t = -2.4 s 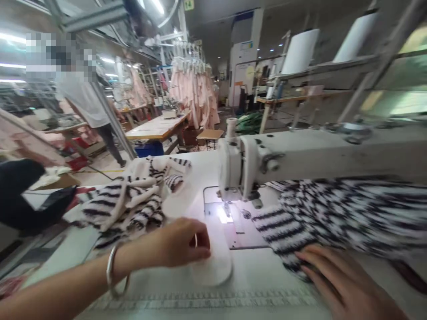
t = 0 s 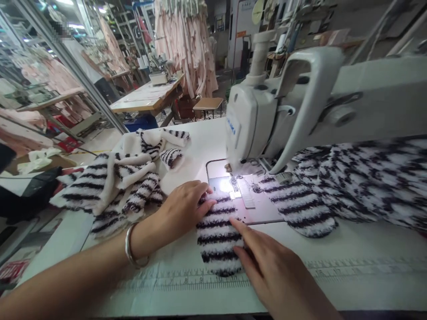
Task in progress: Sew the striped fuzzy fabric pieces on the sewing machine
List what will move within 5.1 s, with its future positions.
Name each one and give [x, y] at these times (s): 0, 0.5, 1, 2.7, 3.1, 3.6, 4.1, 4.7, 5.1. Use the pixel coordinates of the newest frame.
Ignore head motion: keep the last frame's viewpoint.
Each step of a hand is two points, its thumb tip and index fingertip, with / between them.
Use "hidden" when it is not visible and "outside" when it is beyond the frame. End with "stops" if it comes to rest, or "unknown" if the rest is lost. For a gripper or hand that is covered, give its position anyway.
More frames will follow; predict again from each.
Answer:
striped fuzzy fabric piece: [219, 235] [216, 232] [216, 237] [305, 210] stops
striped fuzzy fabric piece: hidden hidden hidden outside outside hidden [249, 266] [254, 271] [251, 265]

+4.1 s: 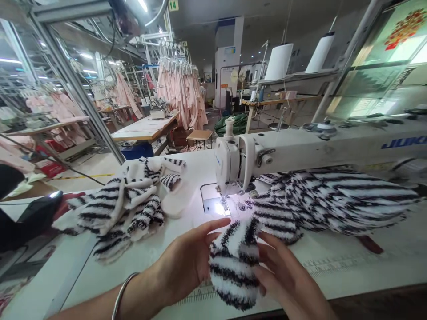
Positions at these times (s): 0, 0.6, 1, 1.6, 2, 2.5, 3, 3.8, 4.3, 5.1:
striped fuzzy fabric piece: [235, 262] [239, 267] [237, 264] [212, 243] [212, 246] [209, 248] [220, 244] [223, 230] [222, 226] [217, 213]
left hand: [213, 226]/[228, 222] [222, 243]/[231, 239] [215, 234]/[226, 237] [203, 226]/[206, 219] [205, 223]/[205, 220] [207, 221]/[203, 224] [213, 229]/[224, 221] [219, 222]/[228, 212] [212, 223]/[218, 222] [213, 220]/[221, 226]

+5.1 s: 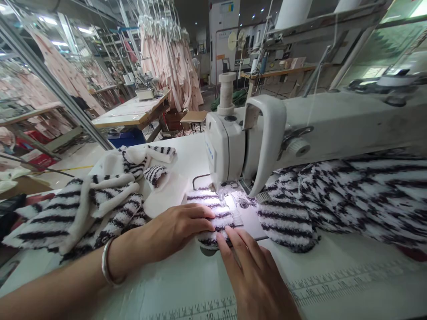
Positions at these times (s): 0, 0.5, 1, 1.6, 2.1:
striped fuzzy fabric piece: [212, 216] [207, 201] [206, 207] [211, 213] [219, 214]
left hand: [207, 228]/[218, 233] [208, 217]/[217, 216] [205, 215]/[214, 218] [199, 225]/[217, 227] [219, 229]/[228, 222]
right hand: [248, 263]/[219, 236] [254, 234]/[219, 213] [244, 249]/[219, 223] [255, 237]/[223, 217] [250, 225]/[225, 217]

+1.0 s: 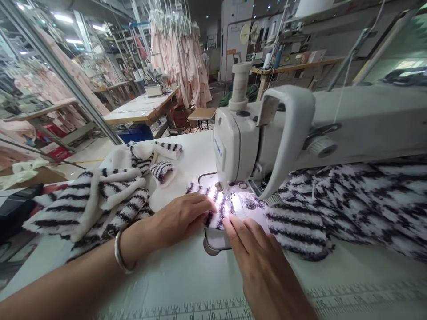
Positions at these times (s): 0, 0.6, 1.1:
striped fuzzy fabric piece: [211, 206] [217, 213] [224, 214]
left hand: [210, 214]/[220, 218] [203, 224]/[222, 227] [224, 229]/[233, 222]
right hand: [249, 252]/[224, 223] [262, 241]/[228, 217] [257, 227]/[230, 218]

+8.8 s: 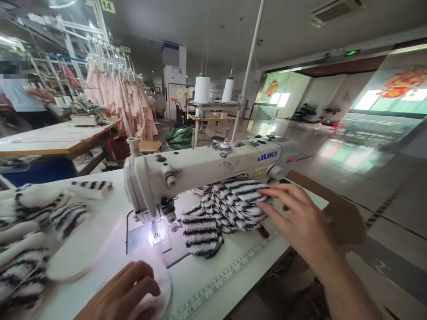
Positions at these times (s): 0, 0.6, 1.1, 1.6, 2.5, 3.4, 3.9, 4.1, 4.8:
striped fuzzy fabric piece: [244, 197] [201, 245] [132, 295] [128, 299] [131, 309] [127, 314] [139, 297] [142, 278] [145, 268]
right hand: [263, 201]/[261, 198] [226, 263]/[210, 267] [154, 284]/[156, 257] [148, 296]/[144, 283] [156, 297]/[147, 284] unknown

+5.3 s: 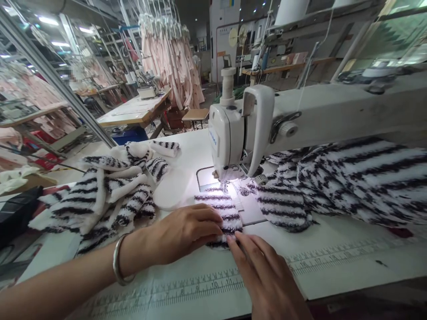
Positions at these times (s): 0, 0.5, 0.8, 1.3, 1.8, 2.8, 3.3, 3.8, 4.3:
striped fuzzy fabric piece: [220, 216] [218, 202] [216, 190] [214, 194] [213, 197] [221, 203] [218, 201] [218, 199] [209, 182]
left hand: [220, 237]/[226, 238] [214, 214]/[221, 217] [213, 202]/[220, 205] [218, 204]/[219, 202] [217, 207]/[220, 208] [220, 213]/[227, 205] [222, 221]/[223, 221] [223, 228]/[234, 223] [222, 207]/[230, 203]
right hand: [263, 273]/[230, 241] [250, 239]/[225, 217] [250, 224]/[224, 205] [249, 211]/[225, 198] [250, 208]/[227, 201] [251, 206]/[229, 202] [285, 246]/[249, 222] [259, 239]/[233, 217] [251, 212]/[229, 203]

